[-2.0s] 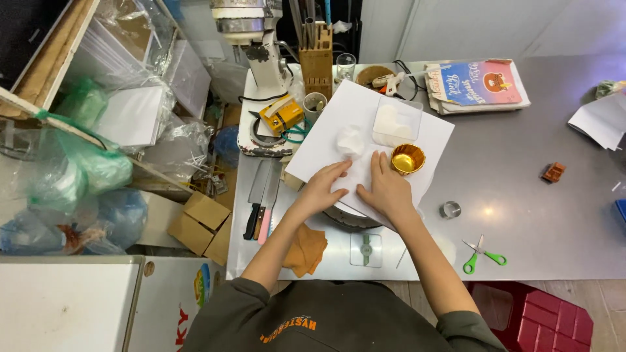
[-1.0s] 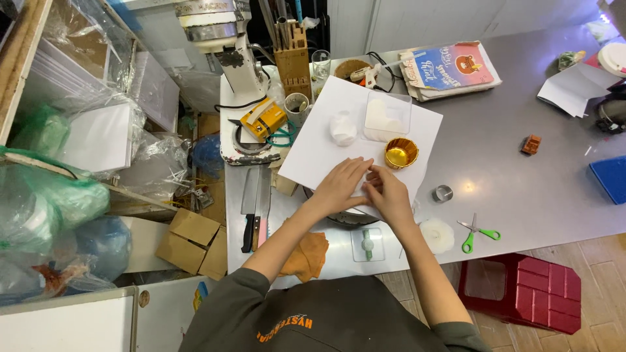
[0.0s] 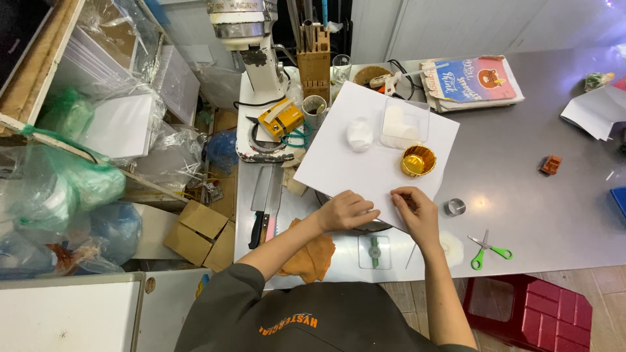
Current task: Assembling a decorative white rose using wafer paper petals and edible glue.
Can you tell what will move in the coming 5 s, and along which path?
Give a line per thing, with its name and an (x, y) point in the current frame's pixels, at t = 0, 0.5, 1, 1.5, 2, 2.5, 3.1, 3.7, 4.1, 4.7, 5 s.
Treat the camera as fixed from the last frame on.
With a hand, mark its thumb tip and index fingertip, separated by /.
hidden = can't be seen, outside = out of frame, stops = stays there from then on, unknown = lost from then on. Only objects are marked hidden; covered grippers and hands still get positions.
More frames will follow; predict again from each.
clear plastic cup with white stuffing: (360, 134) hidden hidden hidden (372, 194) (359, 215) (373, 227) (381, 241) (408, 254) (475, 253) (499, 223)
clear round plastic lid: hidden hidden hidden hidden hidden hidden (299, 211) (379, 238) (405, 251) (476, 251) (501, 221)
clear plastic cup of wafer petals: hidden hidden hidden hidden hidden hidden hidden hidden (412, 215) (412, 215) (427, 223)
left hand: (370, 215)/(375, 212) (368, 126)/(377, 112) (372, 151)/(371, 129) (369, 139)/(373, 117) (373, 206)/(377, 161) (317, 224)/(313, 219) (317, 216)/(302, 196) (392, 259)/(402, 224) (441, 270)/(439, 232) (481, 270)/(481, 227) (428, 236)/(431, 205)
right hand: (396, 196)/(396, 192) (395, 196)/(395, 193) (393, 197)/(393, 193) (392, 199)/(393, 195) (365, 214)/(382, 172) (347, 236)/(363, 195) (362, 247)/(378, 204) (373, 259)/(394, 211) (406, 267)/(433, 221) (508, 265)/(488, 234) (503, 229)/(532, 211)

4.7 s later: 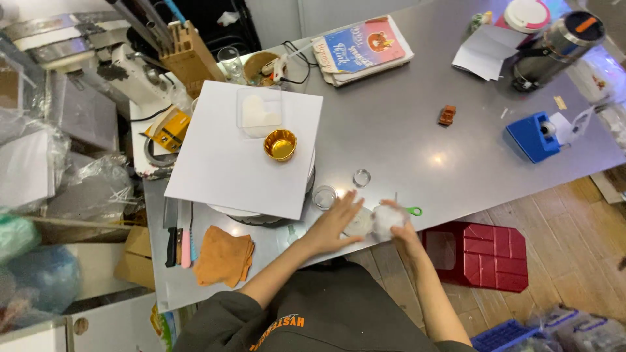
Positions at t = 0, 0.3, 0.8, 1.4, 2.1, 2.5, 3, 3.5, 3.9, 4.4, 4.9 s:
white wafer paper rose: (360, 222) (360, 222) (372, 224) (372, 192) (203, 211) (182, 208) (191, 202) (195, 204) (199, 206) (212, 203) (211, 207)
clear plastic cup with white stuffing: (388, 220) (421, 186) (412, 173) stops
clear round plastic lid: (388, 218) (421, 184) (411, 173) stops
clear plastic cup of wafer petals: (324, 198) (339, 198) (353, 227) (245, 159) (242, 147) stops
white wafer paper petal: hidden hidden hidden hidden hidden hidden (216, 136) (219, 141) (212, 149) (233, 156) (211, 160)
left hand: (364, 239)/(362, 197) (342, 210)/(341, 180) (361, 248)/(350, 203) (260, 176)/(212, 140) (173, 199)/(202, 191) (151, 195)/(183, 188) (161, 186)/(194, 181) (163, 190)/(197, 183) (157, 190)/(196, 179) (171, 195)/(210, 177) (164, 202)/(205, 179)
right hand: (389, 230)/(384, 201) (406, 194)/(433, 171) (380, 216)/(382, 218) (391, 192)/(391, 193) (222, 140)/(226, 132) (220, 138)/(228, 135) (217, 138)/(213, 118) (217, 139)/(218, 130) (210, 158)/(208, 141) (233, 153)/(224, 138) (220, 159)/(212, 152)

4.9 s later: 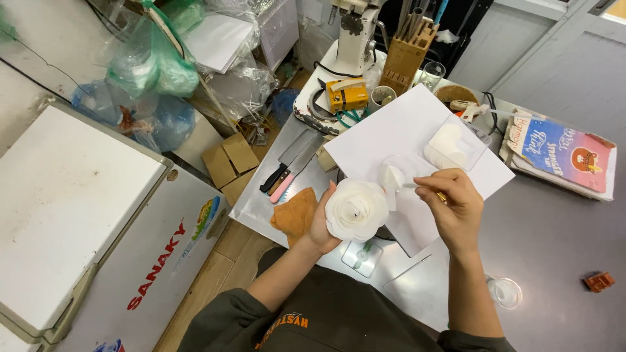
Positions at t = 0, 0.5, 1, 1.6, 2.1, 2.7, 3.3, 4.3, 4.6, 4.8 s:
white wafer paper rose: (356, 210) (389, 207) (394, 201) (386, 205) (382, 207) (379, 200) (373, 199) (372, 205) (372, 200) (360, 195)
white wafer paper petal: (409, 186) (427, 194) (420, 181) (396, 179) (421, 181) (431, 195) (393, 192) (387, 191) hidden hidden
left hand: (330, 181)/(370, 186) (368, 175)/(402, 186) (373, 169)/(409, 184) (378, 178)/(403, 188) (369, 179)/(398, 190) (364, 175)/(397, 181) (352, 182)/(384, 174) (354, 193)/(384, 182) (347, 180)/(387, 173) (344, 185)/(366, 166)
right hand: (416, 190)/(416, 181) (433, 206)/(435, 199) (417, 194)/(418, 187) (404, 196)/(399, 183) (421, 185)/(426, 173) (440, 199)/(440, 173) (404, 199)/(407, 192) (393, 197)/(396, 193) (398, 204)/(402, 187) (432, 170)/(438, 157)

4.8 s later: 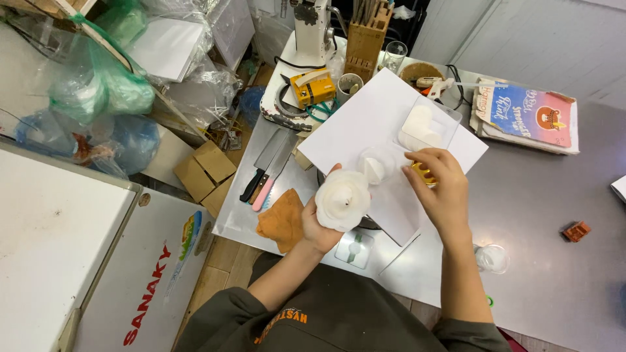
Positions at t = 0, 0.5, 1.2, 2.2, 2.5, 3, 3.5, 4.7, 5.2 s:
white wafer paper rose: (342, 199) (317, 203) (319, 203) (337, 200) (337, 201) (337, 204) (341, 204) (333, 192) (319, 194)
white wafer paper petal: hidden hidden (378, 166) (354, 187) (348, 190) (342, 190) hidden hidden hidden
left hand: (324, 192)/(344, 169) (292, 190)/(323, 178) (296, 189)/(325, 178) (313, 190)/(338, 170) (314, 190)/(340, 170) (319, 191)/(346, 173) (324, 194)/(349, 175) (312, 186)/(335, 171) (303, 190)/(323, 177)
right hand: (410, 166)/(414, 152) (369, 176)/(377, 169) (379, 167)/(378, 156) (363, 190)/(365, 182) (360, 195)/(358, 187) (353, 199)/(349, 190) (356, 206)/(347, 193) (386, 169)/(391, 161) (375, 174)/(382, 170)

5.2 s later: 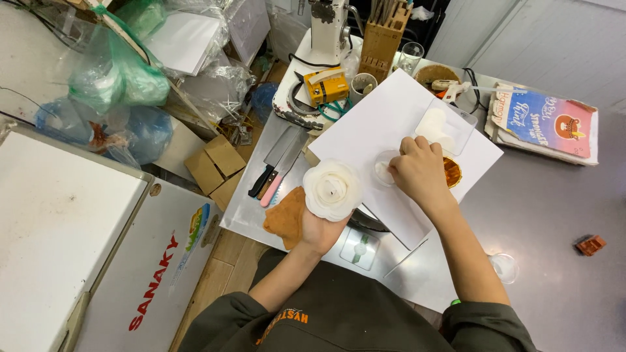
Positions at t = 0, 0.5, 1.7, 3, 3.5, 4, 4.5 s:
white wafer paper rose: (332, 190) (337, 190) (352, 204) (372, 210) (368, 212) stops
white wafer paper petal: hidden (394, 166) (390, 173) (401, 184) (398, 181) stops
left hand: (315, 186)/(336, 173) (317, 187)/(339, 174) (328, 194)/(365, 177) (351, 195)/(388, 182) (344, 194)/(383, 185) stops
right hand: (389, 173)/(396, 169) (400, 164)/(402, 161) (384, 186)/(388, 180) (399, 191)/(413, 188) (396, 190)/(406, 181) (396, 196)/(403, 172) (403, 191)/(405, 172)

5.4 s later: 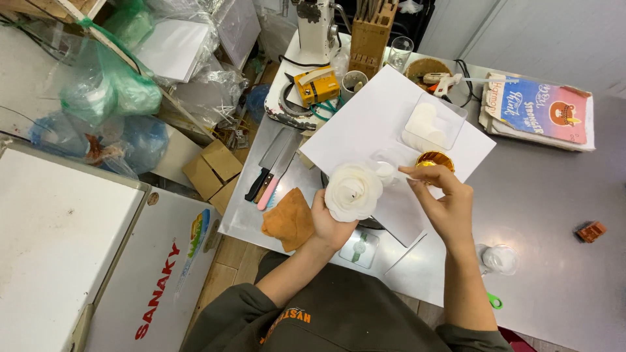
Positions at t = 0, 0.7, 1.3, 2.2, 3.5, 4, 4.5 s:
white wafer paper rose: (353, 193) (348, 197) (353, 195) (357, 203) (348, 200) stops
white wafer paper petal: (393, 173) (363, 187) (365, 185) hidden (372, 202) (362, 195) hidden
left hand: (329, 187)/(351, 177) (325, 187)/(350, 164) (330, 182)/(354, 166) (340, 185)/(368, 173) (319, 188)/(349, 169) (323, 195)/(351, 175) (324, 194)/(355, 177)
right hand: (415, 177)/(417, 171) (376, 192)/(375, 182) (376, 192)/(375, 186) (366, 200)/(363, 190) (384, 200)/(389, 194) (369, 201)/(373, 196) (363, 203)/(361, 195)

